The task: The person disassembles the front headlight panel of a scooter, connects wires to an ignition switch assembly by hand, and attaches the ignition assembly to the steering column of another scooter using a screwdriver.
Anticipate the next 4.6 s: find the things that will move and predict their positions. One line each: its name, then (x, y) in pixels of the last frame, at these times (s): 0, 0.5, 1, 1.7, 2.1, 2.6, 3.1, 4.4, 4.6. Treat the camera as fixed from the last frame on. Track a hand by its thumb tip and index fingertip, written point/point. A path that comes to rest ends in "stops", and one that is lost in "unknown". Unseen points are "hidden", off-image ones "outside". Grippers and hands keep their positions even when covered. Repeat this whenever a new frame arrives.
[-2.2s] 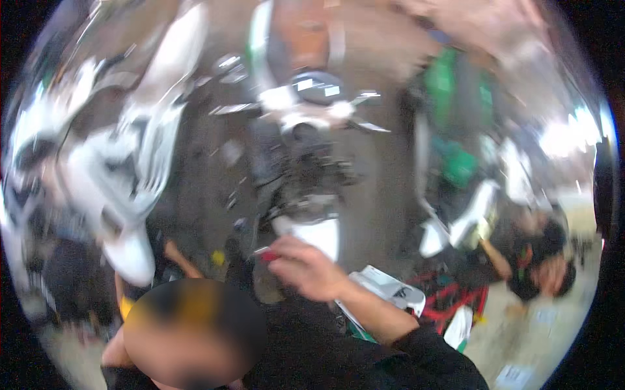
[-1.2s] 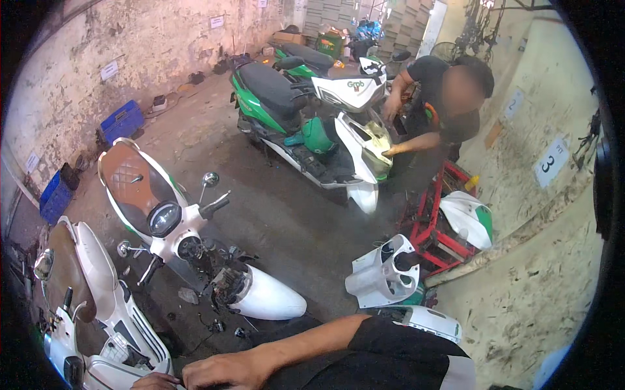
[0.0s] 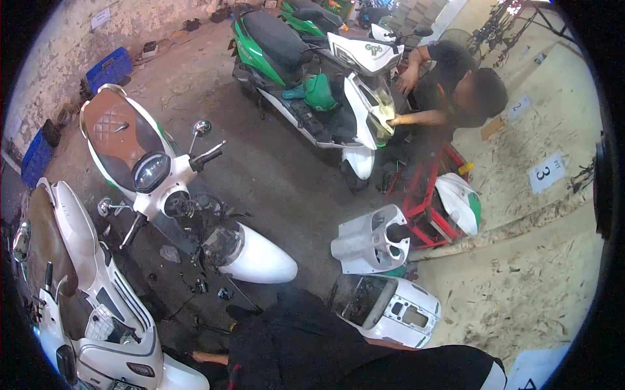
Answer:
left hand: (224, 361)/(223, 360) (221, 341)/(222, 338) (259, 303)/(260, 304) (305, 260)/(295, 258) (314, 224)/(305, 226) (314, 203)/(306, 205) (315, 208)/(309, 211) (362, 149)/(358, 149) (374, 148)/(372, 148)
right hand: (356, 350)/(353, 350) (355, 333)/(351, 325) (360, 217)/(363, 212) (369, 189)/(367, 190) (377, 182)/(374, 183) (388, 133)/(388, 134) (393, 137)/(392, 138) (385, 137)/(389, 135) (386, 134)/(396, 131)

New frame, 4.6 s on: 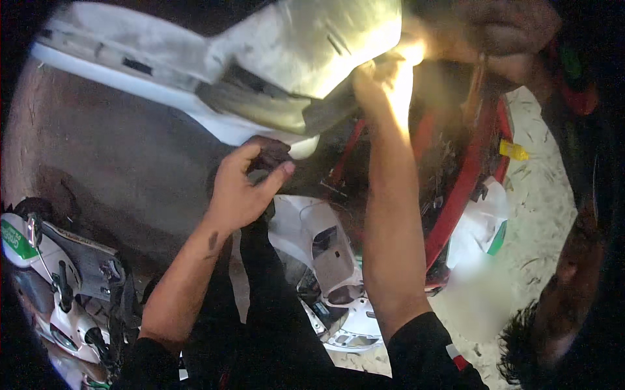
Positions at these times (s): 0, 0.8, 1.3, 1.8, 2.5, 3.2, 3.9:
left hand: (294, 166)/(288, 153) (154, 179)/(144, 152) outside (178, 2)/outside (163, 0)/outside (156, 6)/(156, 12) (156, 1)/(159, 2)
right hand: (355, 61)/(391, 46) (379, 64)/(384, 43) (295, 60)/(293, 48) (299, 42)/(292, 18) (332, 67)/(325, 57) (350, 58)/(342, 45) (346, 47)/(338, 45)

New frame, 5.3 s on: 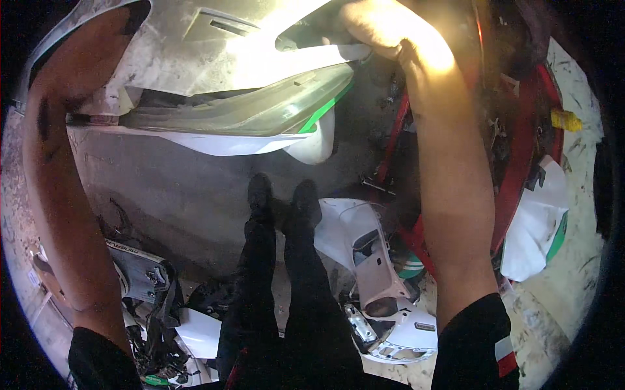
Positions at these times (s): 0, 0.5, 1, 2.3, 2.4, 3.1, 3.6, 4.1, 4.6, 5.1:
left hand: (126, 29)/(135, 19) (132, 23)/(138, 12) (137, 26)/(140, 20) (132, 37)/(138, 25) (132, 36)/(138, 24) (126, 31)/(132, 20) (124, 25)/(128, 16) (152, 50)/(154, 44) (173, 47)/(176, 48) (145, 61)/(132, 80)
right hand: (331, 22)/(320, 22) (334, 24)/(314, 20) (333, 25)/(306, 20) (317, 20)/(314, 14) (316, 14)/(311, 5) (317, 23)/(324, 34) (315, 25)/(309, 36) (297, 35)/(292, 17) (307, 28)/(320, 25) (301, 37)/(319, 30)

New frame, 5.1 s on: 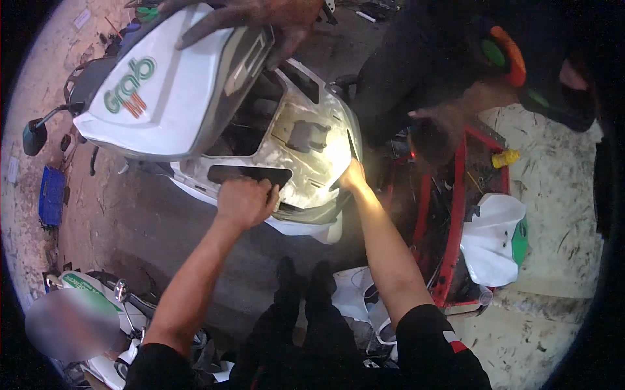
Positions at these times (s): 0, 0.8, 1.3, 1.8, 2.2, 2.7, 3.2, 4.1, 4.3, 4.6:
left hand: (275, 185)/(261, 190) (273, 183)/(261, 190) (268, 183)/(259, 191) (267, 184)/(257, 190) (263, 182)/(250, 183) (268, 230)/(254, 205) (236, 331)/(233, 322) (244, 308)/(237, 299) (251, 307)/(244, 298) (271, 307)/(258, 301)
right hand: (327, 168)/(335, 161) (330, 157)/(342, 143) (331, 159)/(335, 158) (328, 163)/(336, 151) (345, 254)/(344, 261) (371, 296)/(377, 284) (439, 236)/(445, 233) (377, 233)/(370, 221) (369, 251)/(368, 251) (375, 296)/(377, 288)

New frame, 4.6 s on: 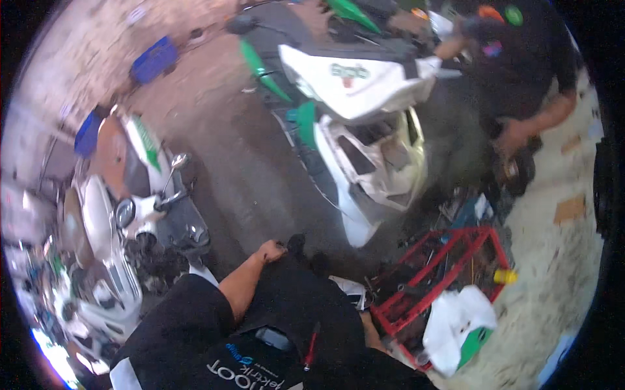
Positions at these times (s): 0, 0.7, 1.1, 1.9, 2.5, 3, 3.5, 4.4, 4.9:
left hand: (287, 248)/(279, 240) (234, 253)/(232, 252) (242, 228)/(242, 227) (482, 188)/(496, 175) (502, 187)/(521, 176) (312, 234)/(309, 222) (234, 343)/(236, 346) (166, 318)/(165, 317) (151, 302)/(154, 301)
right hand: (350, 306)/(355, 304) (346, 238)/(352, 232) (420, 205)/(422, 202) (528, 205)/(538, 199) (517, 200)/(525, 196) (520, 222)/(500, 202) (335, 186)/(338, 182) (247, 283)/(254, 280) (214, 314)/(219, 313)

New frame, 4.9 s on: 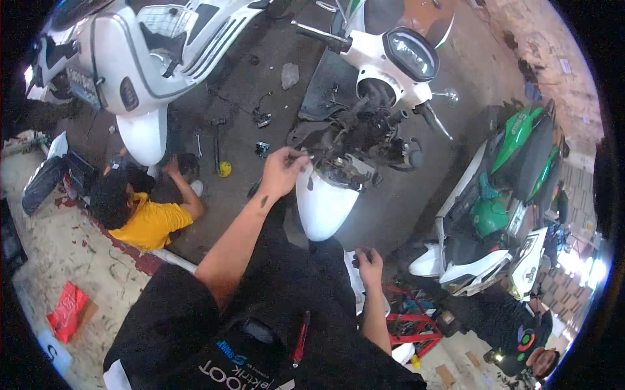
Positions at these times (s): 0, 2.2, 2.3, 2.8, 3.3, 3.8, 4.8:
ignition switch assembly with cable: (262, 118) hidden hidden (257, 144) (345, 221) (330, 220) (244, 185)
right hand: (358, 248)/(358, 249) (346, 196)/(323, 179) (330, 212)/(311, 193) (324, 306)/(317, 248) (405, 244)/(421, 208) (381, 250)/(400, 229) (335, 230)/(333, 219)

